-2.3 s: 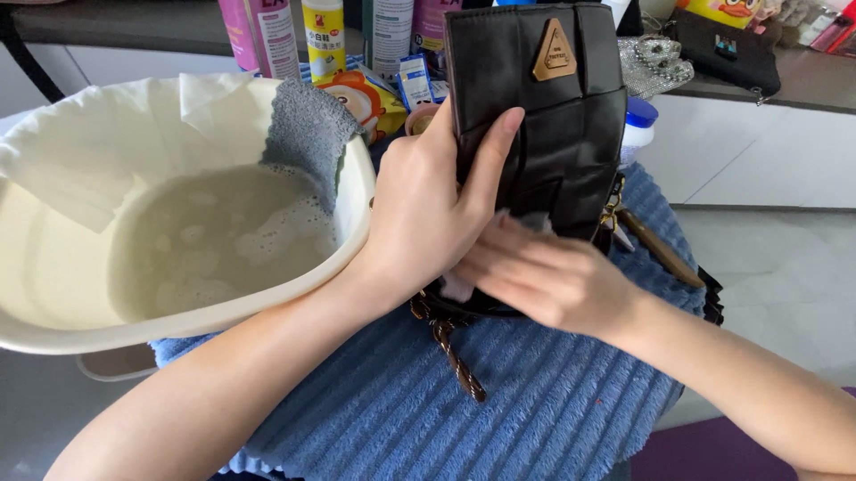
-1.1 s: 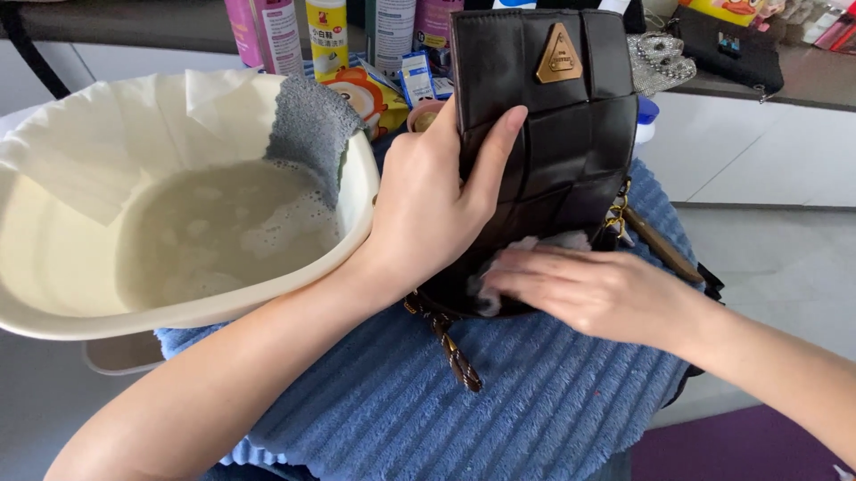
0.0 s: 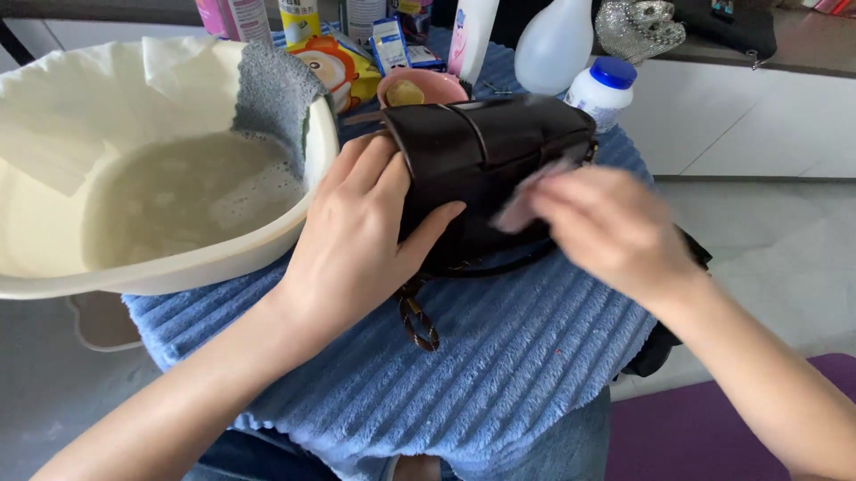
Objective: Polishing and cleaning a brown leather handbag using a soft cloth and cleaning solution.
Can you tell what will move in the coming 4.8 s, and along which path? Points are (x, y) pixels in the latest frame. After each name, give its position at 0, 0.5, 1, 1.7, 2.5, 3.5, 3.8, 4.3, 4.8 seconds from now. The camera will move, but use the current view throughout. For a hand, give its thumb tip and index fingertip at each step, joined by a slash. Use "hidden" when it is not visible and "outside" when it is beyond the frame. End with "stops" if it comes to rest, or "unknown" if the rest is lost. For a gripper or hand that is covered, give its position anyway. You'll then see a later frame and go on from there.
dark brown leather handbag: (488, 180) (484, 177) (477, 181) (474, 171) (482, 175) (475, 189) (483, 185) (504, 225) (469, 219)
pink and gray polishing cloth: (532, 195) (538, 203) (576, 150) (531, 215) (582, 202) (579, 183) (583, 182) (598, 174) (605, 196)
left hand: (455, 202)/(421, 157) (456, 210)/(435, 166) (451, 206)/(424, 178) (444, 198)/(425, 173) (451, 207)/(429, 172) (287, 244)/(437, 222) (344, 218)/(439, 203) (403, 306)/(414, 204) (372, 313)/(404, 274)
right hand: (552, 213)/(540, 189) (553, 191)/(543, 192) (596, 116)/(583, 105) (555, 204)/(529, 203) (620, 180)/(584, 180) (544, 177)/(577, 126) (536, 169)/(553, 126) (524, 154)/(570, 161) (591, 197)/(587, 168)

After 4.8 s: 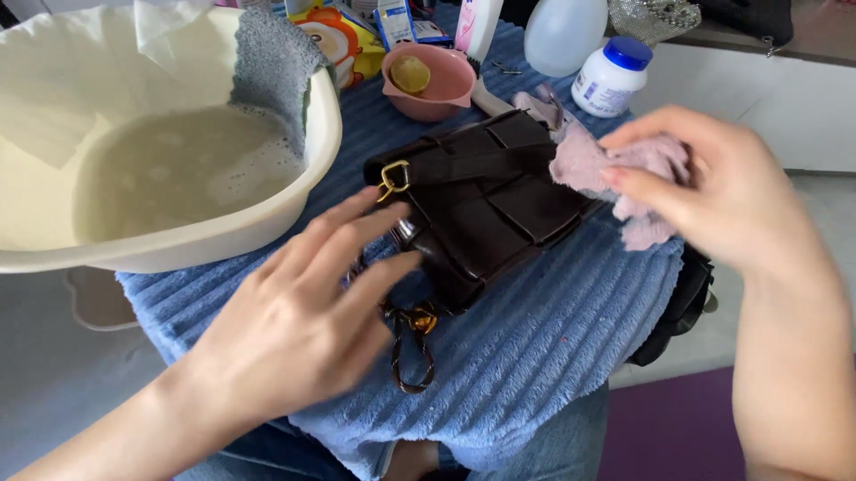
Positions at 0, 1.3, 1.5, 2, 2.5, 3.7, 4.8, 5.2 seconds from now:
dark brown leather handbag: (481, 200) (502, 195) (497, 195) (497, 193) (501, 190) (492, 199) (495, 208) (501, 185)
pink and gray polishing cloth: (622, 180) (588, 252) (606, 182) (642, 188) (632, 213) (556, 158) (511, 173) (581, 109)
left hand: (378, 297)/(412, 257) (481, 314)/(480, 219) (480, 313)/(482, 217) stops
right hand: (608, 181)/(604, 150) (615, 283)/(595, 276) (638, 217)/(606, 207) (704, 209)/(660, 188) (673, 228)/(637, 228) (584, 198)/(550, 205) (613, 166)/(552, 138) (639, 100)/(568, 93)

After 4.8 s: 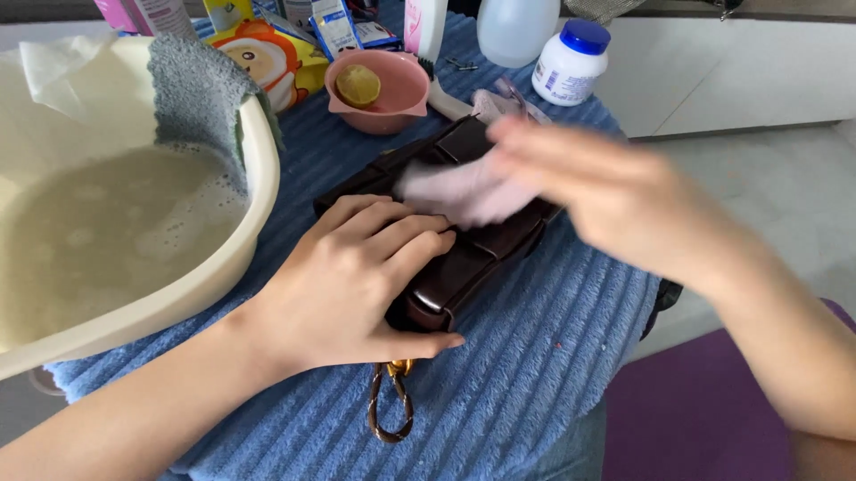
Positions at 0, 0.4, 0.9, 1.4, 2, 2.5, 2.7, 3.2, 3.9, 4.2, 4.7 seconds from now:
dark brown leather handbag: (457, 234) (460, 207) (464, 207) (466, 209) (466, 211) (461, 213) (458, 214) (461, 214) (458, 216) (461, 215) (425, 232)
pink and gray polishing cloth: (471, 190) (538, 111) (619, 120) (499, 239) (550, 255) (526, 255) (602, 199) (557, 233) (542, 211) (592, 160) (566, 173)
left hand: (459, 343)/(447, 241) (457, 344)/(445, 241) (455, 347)/(448, 237) (452, 348)/(445, 237) (451, 348)/(444, 239) (448, 350)/(441, 242) (449, 350)/(442, 241) (450, 349)/(443, 240) (451, 351)/(443, 244) (451, 349)/(438, 236) (361, 262)/(334, 184)
right hand: (579, 169)/(510, 149) (599, 95)/(521, 95) (673, 85)/(620, 79) (529, 249)/(523, 262) (580, 231)/(564, 248) (519, 269)/(511, 283) (612, 204)/(623, 220) (548, 218)/(541, 213) (560, 203)/(551, 200) (609, 153)/(588, 149) (585, 152)/(561, 157)

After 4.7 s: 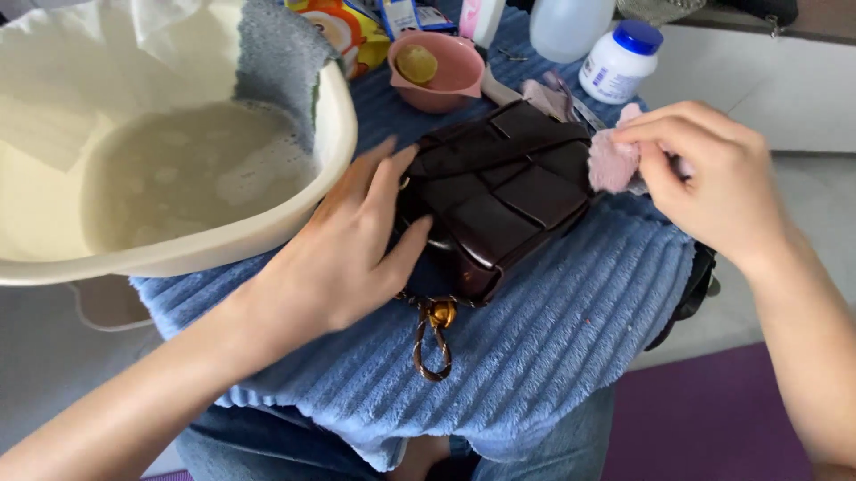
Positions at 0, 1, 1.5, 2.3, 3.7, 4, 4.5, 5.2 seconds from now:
dark brown leather handbag: (488, 194) (508, 183) (503, 184) (497, 184) (495, 181) (495, 180) (492, 186) (530, 175)
pink and gray polishing cloth: (618, 158) (455, 192) (401, 232) (453, 278) (614, 172) (613, 143) (619, 193) (558, 228)
left hand: (429, 214)/(411, 143) (391, 245)/(413, 164) (382, 238)/(414, 168) (387, 231)/(411, 162) (392, 231)/(421, 169) (394, 232)/(421, 169) (390, 233)/(417, 163) (498, 192)/(524, 115)
right hand: (639, 139)/(615, 143) (445, 249)/(411, 243) (409, 278)/(396, 289) (480, 305)/(454, 296) (602, 205)/(612, 206) (631, 147)/(615, 136) (609, 205)/(634, 189) (558, 230)/(564, 205)

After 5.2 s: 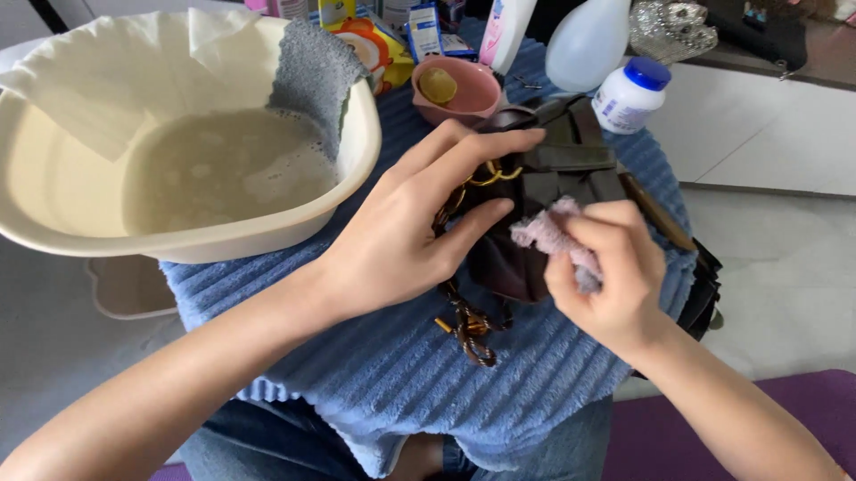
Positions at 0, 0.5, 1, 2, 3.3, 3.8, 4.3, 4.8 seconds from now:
dark brown leather handbag: (535, 187) (537, 155) (528, 160) (489, 166) (505, 160) (510, 162) (510, 182) (533, 167)
pink and gray polishing cloth: (559, 240) (683, 189) (515, 254) (426, 302) (456, 283) (465, 288) (636, 207) (673, 281)
left hand: (506, 201)/(532, 134) (501, 212)/(535, 154) (496, 283)/(509, 211) (420, 328)/(416, 305) (411, 341)/(406, 334) (407, 332)/(386, 335) (463, 334)/(425, 314) (516, 275)/(537, 287)
right hand: (559, 243)/(566, 220) (660, 198)/(690, 180) (486, 284)/(489, 251) (501, 335)/(451, 275) (464, 346)/(436, 235) (492, 254)/(473, 220) (654, 229)/(652, 124) (713, 268)/(700, 253)

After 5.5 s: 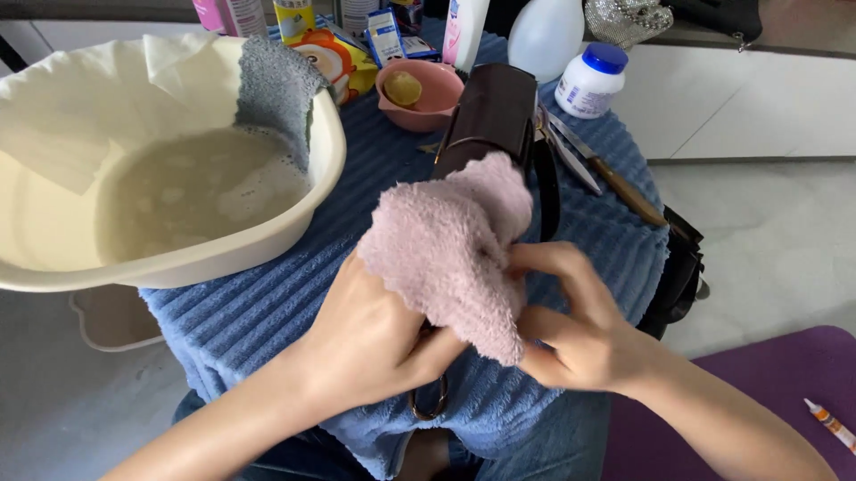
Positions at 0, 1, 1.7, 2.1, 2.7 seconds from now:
dark brown leather handbag: (492, 134) (482, 163) (506, 194) (528, 208) (505, 209)
pink and gray polishing cloth: (448, 251) (560, 207) (637, 134) (702, 50) (559, 149)
left hand: (482, 306)/(469, 279) (428, 292)/(405, 299) (541, 259)/(472, 115) (563, 171)/(518, 139) (522, 142)/(485, 128)
right hand: (499, 339)/(506, 323) (593, 187)/(609, 177) (676, 106)/(657, 138) (781, 22)/(774, 26) (565, 132)/(575, 109)

